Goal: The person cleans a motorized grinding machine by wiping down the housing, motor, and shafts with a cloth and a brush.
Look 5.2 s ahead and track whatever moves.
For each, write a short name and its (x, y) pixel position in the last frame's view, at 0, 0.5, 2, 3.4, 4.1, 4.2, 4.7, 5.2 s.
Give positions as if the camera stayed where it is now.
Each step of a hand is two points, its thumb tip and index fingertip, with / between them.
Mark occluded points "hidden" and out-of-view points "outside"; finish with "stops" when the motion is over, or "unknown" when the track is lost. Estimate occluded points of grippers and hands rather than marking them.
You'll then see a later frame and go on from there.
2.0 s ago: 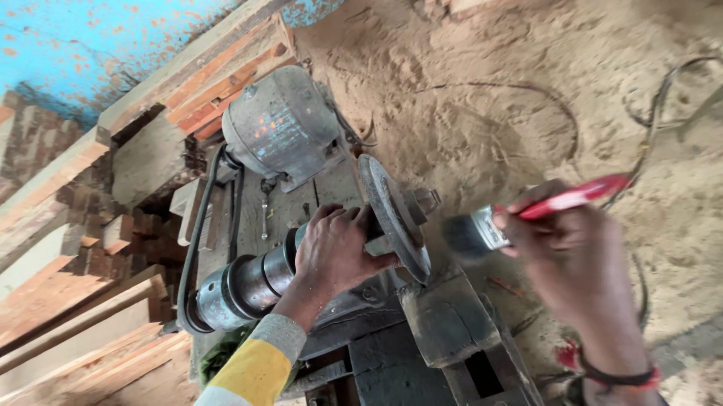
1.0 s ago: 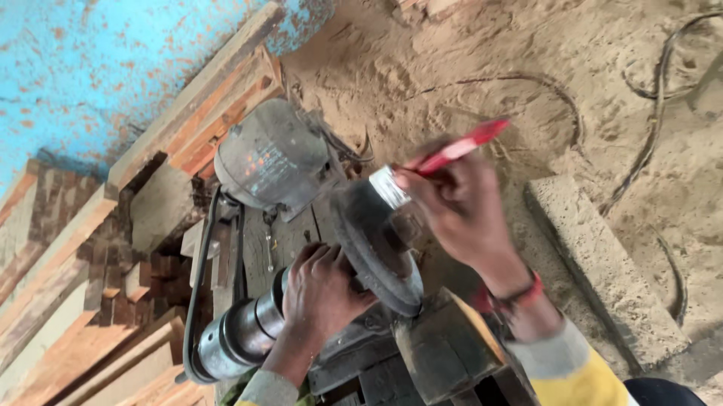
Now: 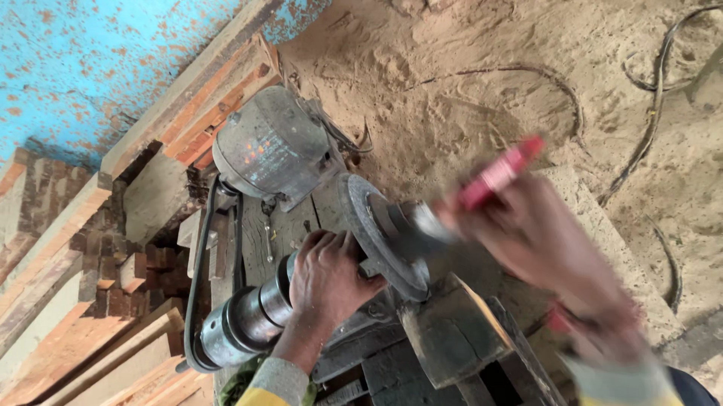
red-handled paintbrush: (463, 200) (487, 221) (465, 221) (226, 152) (217, 102) (216, 127) (193, 128) (183, 139)
left hand: (389, 272)/(355, 246) (390, 275)/(355, 248) (385, 274)/(354, 240) (417, 221)/(419, 206) (296, 285)/(292, 271) (314, 271)/(316, 263) (245, 253)/(255, 233) (219, 222)/(202, 222)
right hand: (450, 210)/(448, 208) (477, 228)/(475, 222) (468, 227)/(468, 216) (215, 144)/(222, 149) (215, 106)/(215, 107) (211, 120)/(212, 124) (193, 131)/(191, 131) (187, 143)/(187, 150)

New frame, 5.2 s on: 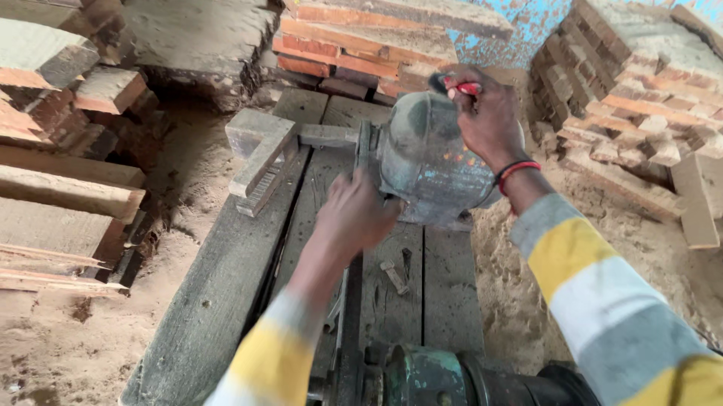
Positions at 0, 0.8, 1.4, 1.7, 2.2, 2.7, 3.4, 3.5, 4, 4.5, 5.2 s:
red-handled paintbrush: (456, 86) (490, 100) (524, 125) (448, 125) (385, 159) (459, 107) (468, 50) (481, 50) (503, 77) (515, 82) (579, 136)
left hand: (398, 202)/(357, 172) (379, 200)/(348, 157) (376, 204)/(348, 159) (378, 203)/(348, 159) (372, 203)/(348, 157) (369, 204)/(347, 156) (376, 204)/(354, 159) (375, 205)/(352, 160) (375, 207)/(350, 160) (383, 204)/(351, 159) (370, 208)/(348, 158)
right hand: (452, 94)/(441, 97) (475, 107)/(468, 107) (523, 119)/(520, 118) (442, 123)/(438, 123) (382, 163)/(382, 165) (461, 119)/(460, 117) (449, 59)/(467, 50) (478, 44)/(477, 51) (512, 67)/(514, 65) (505, 82)/(510, 80) (581, 122)/(587, 126)

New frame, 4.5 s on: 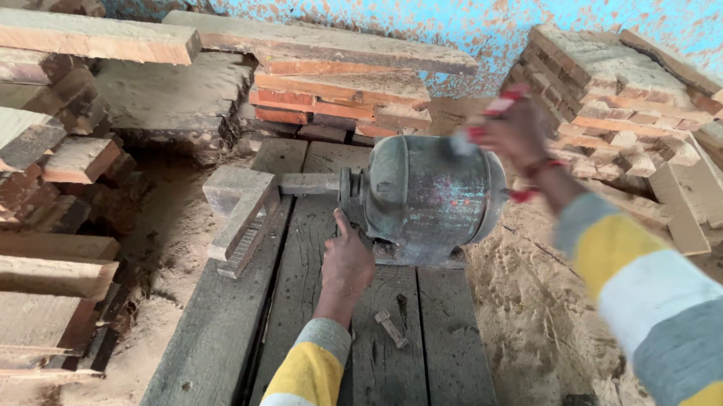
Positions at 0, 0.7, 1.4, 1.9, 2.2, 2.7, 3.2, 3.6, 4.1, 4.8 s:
red-handled paintbrush: (486, 120) (556, 163) (442, 187) (502, 214) (496, 210) (393, 237) (456, 254) (506, 267) (473, 290) (428, 265)
left hand: (370, 252)/(332, 209) (357, 258)/(329, 208) (361, 254)/(331, 207) (359, 249)/(330, 206) (363, 250)/(330, 207) (365, 244)/(332, 206) (361, 247)/(329, 207) (360, 248)/(331, 207) (356, 250)/(331, 207) (362, 229)/(332, 208)
right hand: (476, 120)/(481, 117) (555, 149)/(562, 152) (432, 184)/(430, 190) (495, 213)/(499, 219) (487, 210)/(495, 211) (392, 230)/(398, 246) (446, 250)/(462, 260) (482, 257)/(485, 254) (459, 266)/(479, 277) (430, 253)/(442, 264)

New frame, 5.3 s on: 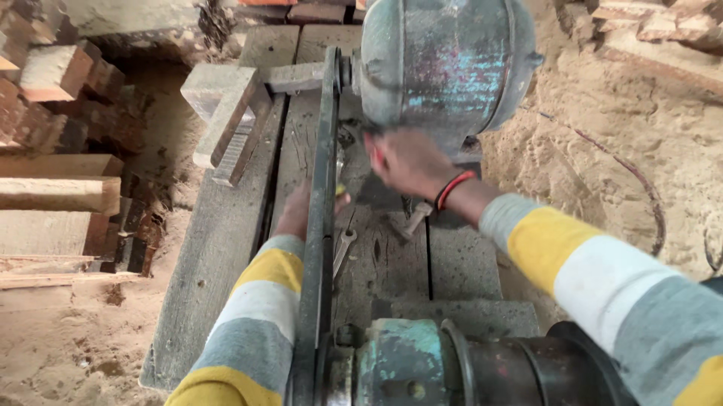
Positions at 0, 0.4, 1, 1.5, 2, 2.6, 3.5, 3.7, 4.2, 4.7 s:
red-handled paintbrush: (376, 153) (359, 181) (421, 184) (406, 195) (381, 195) (419, 167) (435, 160) (435, 159) (423, 148) (381, 159)
steel spanner: (342, 253) (342, 253) (339, 250) (340, 205) (340, 200) (341, 206) (305, 49) (332, 57) (290, 64) (275, 65)
dusty hex bolt: (416, 219) (416, 219) (416, 219) (354, 189) (369, 198) (395, 213) (292, 138) (317, 147) hidden hidden
left hand: (345, 200)/(329, 190) (325, 202)/(316, 201) (343, 235)/(324, 232) (347, 249)/(330, 233) (343, 241)/(328, 226) (351, 245)/(341, 231) (339, 53)/(359, 77) (367, 66)/(386, 94) (334, 67)/(351, 87) (333, 74)/(348, 101)
right hand: (372, 163)/(383, 175) (358, 174)/(367, 184) (388, 166)/(403, 172) (383, 205)/(366, 184) (367, 201)/(374, 184) (403, 179)/(430, 178) (381, 98)/(394, 122) (379, 90)/(382, 114) (415, 127)/(427, 150) (363, 170)/(368, 163)

